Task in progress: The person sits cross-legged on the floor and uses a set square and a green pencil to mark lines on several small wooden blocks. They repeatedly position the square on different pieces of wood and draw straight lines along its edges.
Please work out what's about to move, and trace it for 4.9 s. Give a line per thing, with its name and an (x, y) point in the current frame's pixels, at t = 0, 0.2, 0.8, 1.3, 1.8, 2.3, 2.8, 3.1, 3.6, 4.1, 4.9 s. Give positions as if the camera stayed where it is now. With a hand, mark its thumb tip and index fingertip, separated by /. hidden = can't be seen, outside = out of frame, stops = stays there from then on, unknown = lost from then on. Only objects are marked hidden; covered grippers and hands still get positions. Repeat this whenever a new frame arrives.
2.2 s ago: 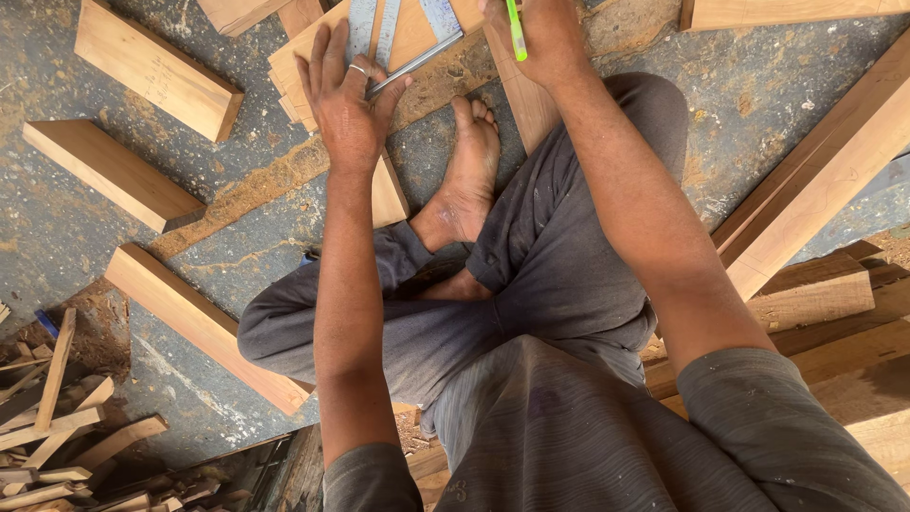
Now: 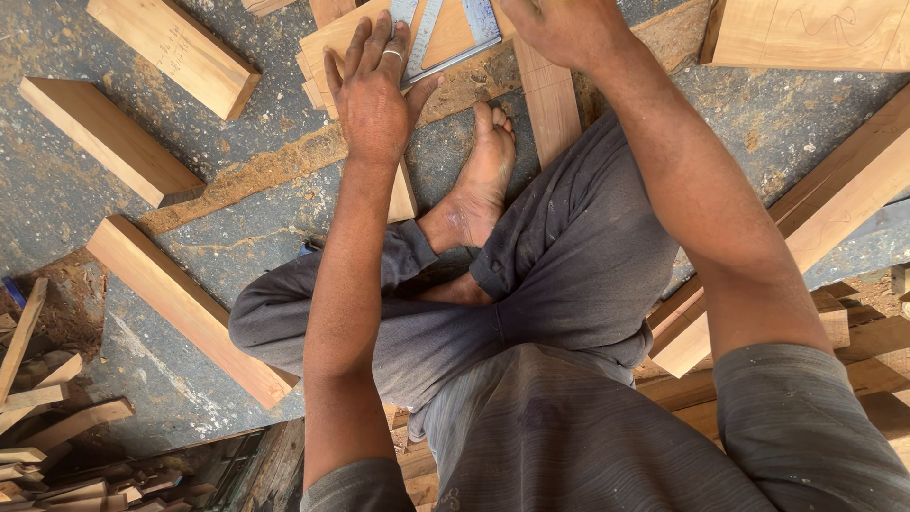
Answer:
metal triangular set square: (438, 26) (437, 28) (382, 46) (395, 43) (395, 29) (394, 32) (399, 28) (400, 28) (403, 27) (386, 38) (385, 53)
green pencil: hidden (554, 35) outside (491, 42) (485, 22) (489, 16) (493, 5) (491, 2) (490, 5) (364, 25) (346, 49)
left hand: (440, 85)/(400, 29) (440, 85)/(399, 28) (384, 87)/(399, 93) (431, 63)/(475, 63) (417, 60)/(451, 66) (410, 62)/(442, 66) (407, 61)/(442, 57) (405, 61)/(435, 57) (409, 57)/(427, 47) (415, 44)/(430, 43) (418, 50)/(423, 45)

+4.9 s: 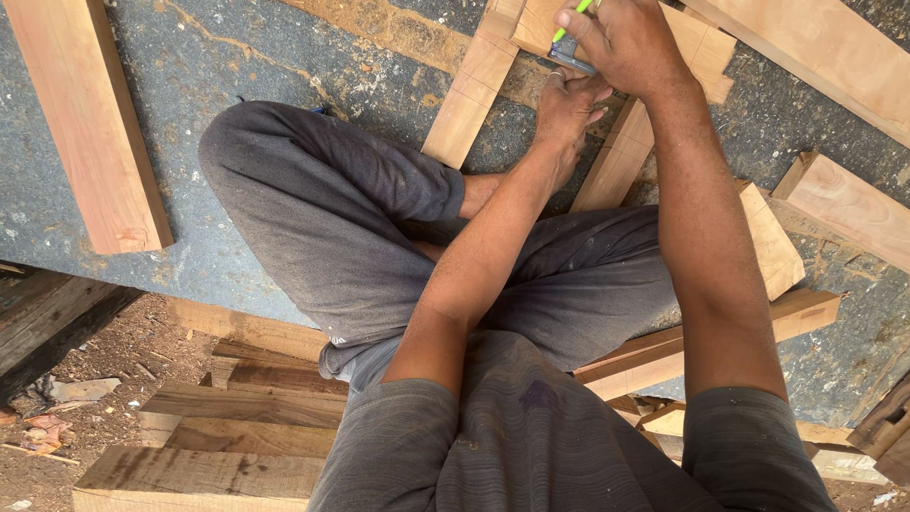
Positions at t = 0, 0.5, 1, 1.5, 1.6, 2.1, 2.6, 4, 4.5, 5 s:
metal triangular set square: (572, 50) (571, 55) (575, 53) (610, 46) (616, 48) (734, 75) (808, 140) (596, 111) (544, 257) (531, 258)
green pencil: (572, 20) (570, 24) (574, 11) (676, 102) (672, 124) (734, 140) (782, 176) (617, 162) (751, 176) (741, 169)
wide wooden block with pencil lines: (623, 31) (623, 31) (623, 31) (623, 31) (623, 31) (618, 52) (630, 22) (660, 72) stops
left hand: (608, 75)/(595, 73) (610, 77)/(593, 78) (610, 84)/(593, 87) (604, 87)/(591, 108) (610, 90)/(588, 109) (611, 94)/(590, 109) (636, 51)/(604, 34) (538, 160)/(535, 161) (496, 253)/(486, 260) (494, 257)/(478, 256)
right hand: (567, 22)/(583, 29) (570, 17)/(585, 18) outside (655, 74)/(658, 62) (645, 112)/(659, 93) (720, 103)/(723, 109) (799, 142)/(791, 142) (584, 165)/(586, 138) (766, 131)/(747, 125) (752, 127)/(731, 120)

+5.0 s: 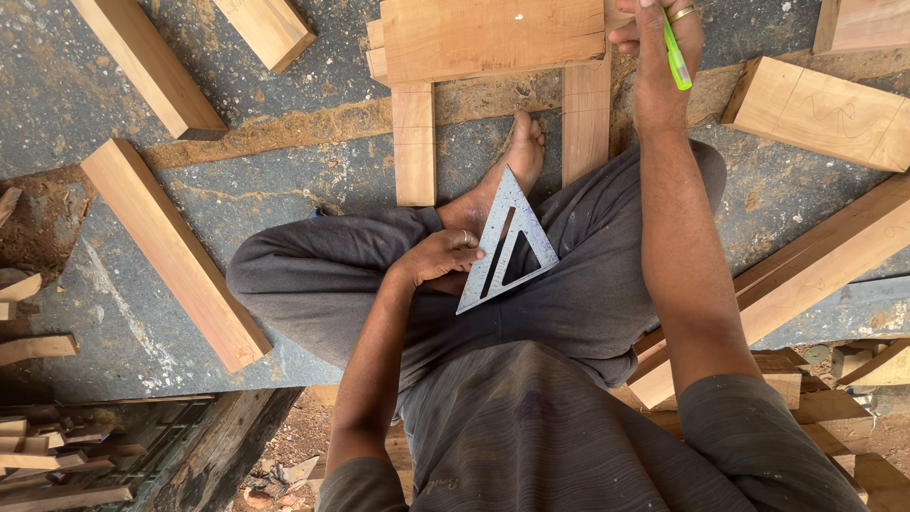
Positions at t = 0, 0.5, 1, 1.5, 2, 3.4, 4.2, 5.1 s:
green pencil: (673, 48) (685, 45) (718, 53) (658, 35) (632, 46) (586, 65) (678, 44) (713, 50)
wide wooden block with pencil lines: (493, 36) (492, 31) (465, 34) (454, 73) (469, 76) (470, 68) (462, 68) (477, 23)
left hand: (486, 253)/(481, 255) (495, 129)/(487, 63) (488, 78)/(455, 5) (396, 61)/(462, 52) (484, 94)/(449, 65) (494, 61)/(431, 31) (488, 61)/(453, 8) (489, 241)/(461, 236)
right hand: (648, 2)/(632, 5) outside (713, 0)/outside (636, 8)/outside (604, 29)/(592, 26) (540, 69)/(543, 41) (676, 8)/outside outside

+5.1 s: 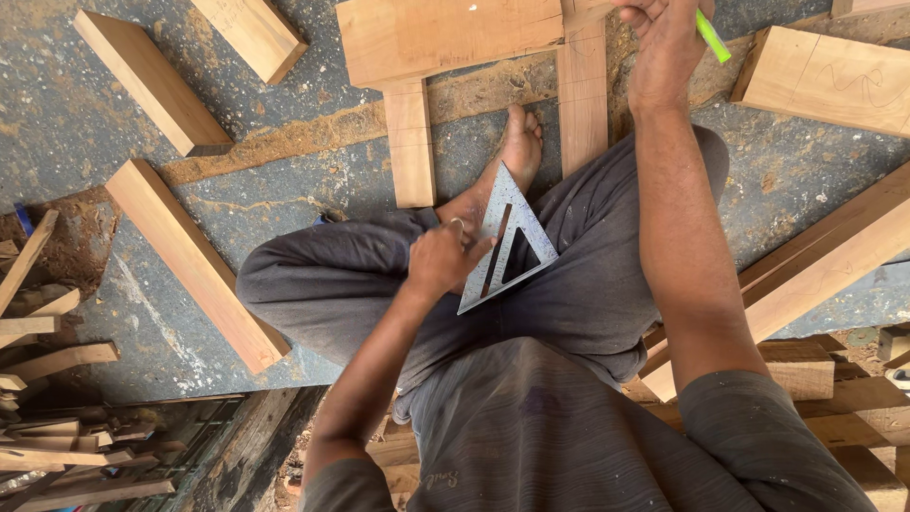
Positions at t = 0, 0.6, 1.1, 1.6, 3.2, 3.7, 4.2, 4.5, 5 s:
metal triangular set square: (505, 242) (515, 193) (486, 73) (473, 31) (469, 32) (466, 38) (466, 40) (463, 41) (419, 60)
green pencil: (710, 33) (623, 53) (600, 31) (601, 35) (651, 32) (653, 30) (654, 28) (655, 27) (614, 14)
left hand: (491, 242)/(463, 238) (483, 231)/(483, 204) (435, 118)/(425, 80) (441, 91)/(423, 71) (448, 73)/(437, 42) (447, 79)/(436, 49) (446, 78)/(436, 48) (445, 78)/(432, 45) (442, 102)/(452, 107)
right hand: outside (575, 35)/(560, 33) (536, 38)/(531, 12) (569, 9)/(576, 4) (599, 7)/(594, 29) (557, 4)/(564, 24) unknown

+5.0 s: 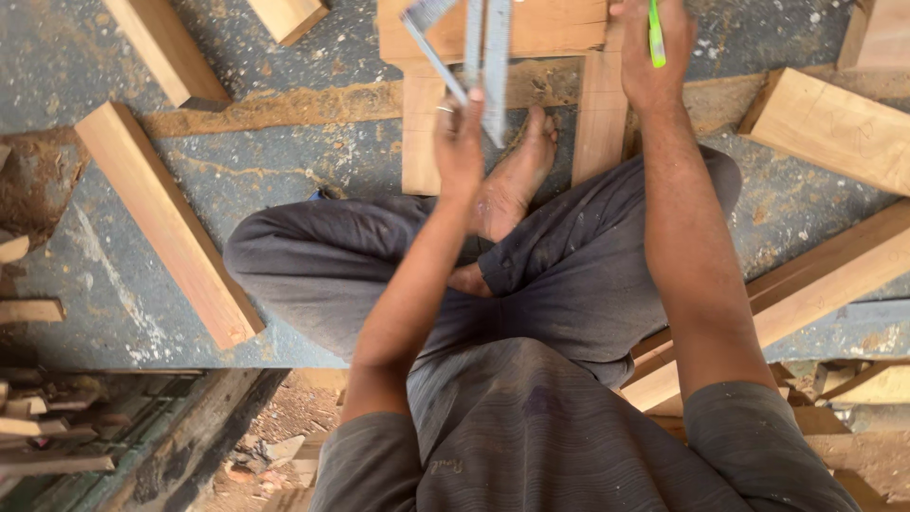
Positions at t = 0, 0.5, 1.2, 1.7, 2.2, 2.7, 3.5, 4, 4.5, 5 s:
metal triangular set square: (469, 43) (478, 31) (471, 19) (482, 24) (487, 27) (476, 0) (475, 19) (480, 20) (494, 23) (376, 180)
green pencil: (655, 33) (561, 58) (573, 45) (581, 41) (583, 36) (502, 3) (432, 9) outside outside (454, 23)
wide wooden block with pencil lines: (492, 26) (492, 26) (492, 26) (492, 26) (492, 26) (492, 26) (492, 26) (492, 26) (492, 26) (512, 19)
left hand: (475, 92)/(481, 99) (493, 57)/(523, 72) (482, 49)/(510, 66) (485, 49)/(513, 65) (488, 46)/(509, 58) (499, 37)/(500, 41) (500, 40)/(506, 43) (503, 50)/(508, 52) (505, 61)/(533, 77) (393, 223)/(422, 225)
right hand: outside/(630, 11) (531, 90)/(536, 54) (545, 63)/(544, 47) (550, 59)/(552, 45) (551, 55)/(552, 41) (467, 23)/(466, 16) (416, 20)/(441, 5) unknown

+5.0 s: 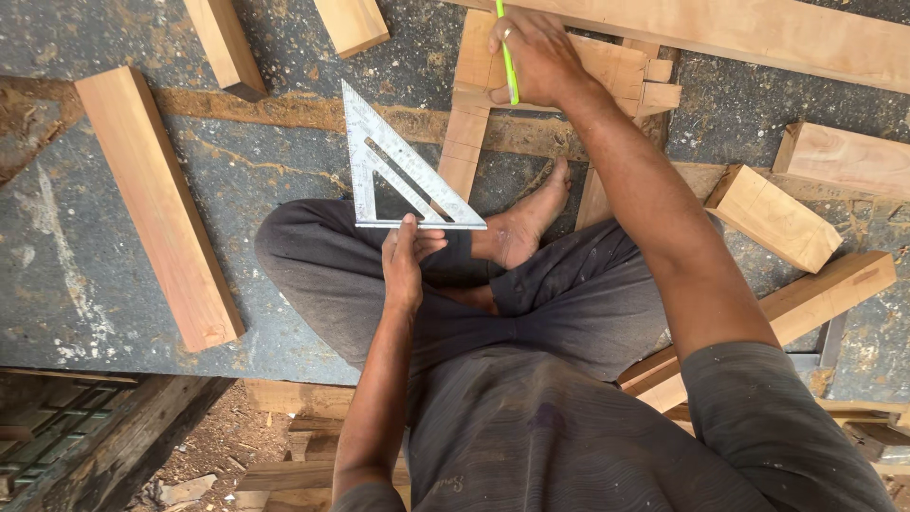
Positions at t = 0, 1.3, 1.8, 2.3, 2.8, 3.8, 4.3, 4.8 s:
metal triangular set square: (395, 174) (427, 155) (424, 177) (414, 181) (415, 179) (419, 177) (422, 179) (401, 157)
green pencil: (506, 53) (684, 116) (642, 75) (595, 133) (590, 135) (714, 113) hidden hidden
wide wooden block with pencil lines: (552, 64) (592, 74) (590, 77) stops
left hand: (406, 218)/(428, 226) (423, 195)/(434, 197) (420, 209)/(428, 212) (411, 207)/(418, 208) (411, 206)/(420, 211) (413, 205)/(421, 211) (416, 207)/(424, 212) (413, 194)/(410, 191)
right hand: (494, 101)/(497, 43) (677, 79)/(670, 71) (622, 67)/(618, 70) (578, 120)/(576, 112) (577, 124)/(575, 117) (684, 80)/(683, 92) unknown

